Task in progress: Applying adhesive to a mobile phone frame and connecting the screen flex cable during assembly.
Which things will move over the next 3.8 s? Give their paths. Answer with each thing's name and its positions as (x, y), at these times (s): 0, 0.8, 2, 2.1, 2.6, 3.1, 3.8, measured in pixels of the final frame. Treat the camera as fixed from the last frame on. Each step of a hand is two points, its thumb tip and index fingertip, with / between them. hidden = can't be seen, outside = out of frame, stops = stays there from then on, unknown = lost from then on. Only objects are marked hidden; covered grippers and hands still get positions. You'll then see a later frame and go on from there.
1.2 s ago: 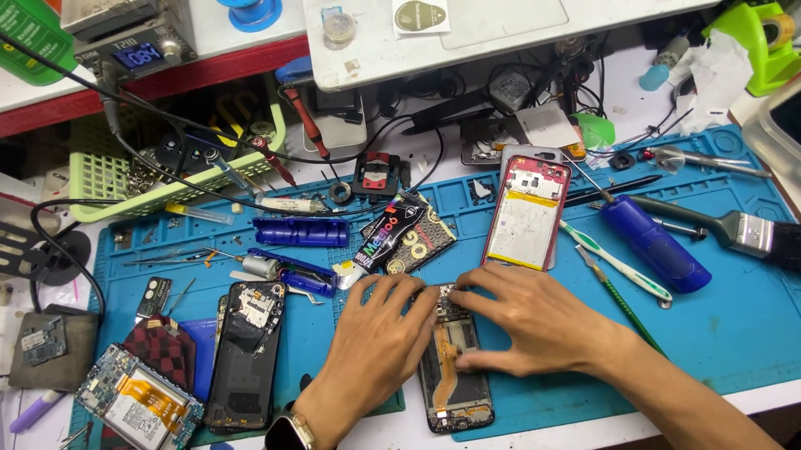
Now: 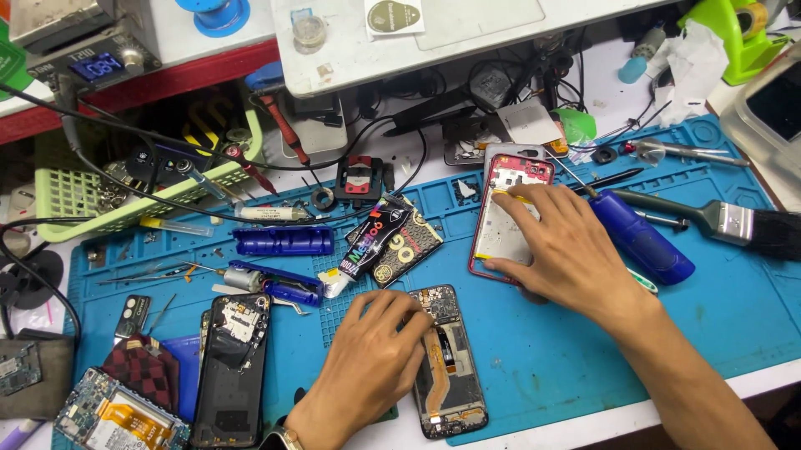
white phone battery with yellow edges: (508, 229) (516, 228) (466, 307) (464, 332) (432, 376) (426, 377) (441, 355)
left hand: (419, 338)/(424, 327) (439, 359)/(438, 348) (406, 321)/(407, 279) (403, 321)/(407, 273) (435, 349)/(448, 304) (426, 350)/(432, 331) (428, 338)/(431, 312)
right hand: (490, 265)/(497, 196) (489, 268)/(504, 186) (494, 356)/(490, 340) (496, 387)/(492, 369) (479, 380)/(479, 368) (449, 312)/(447, 299) (460, 307)/(465, 304)

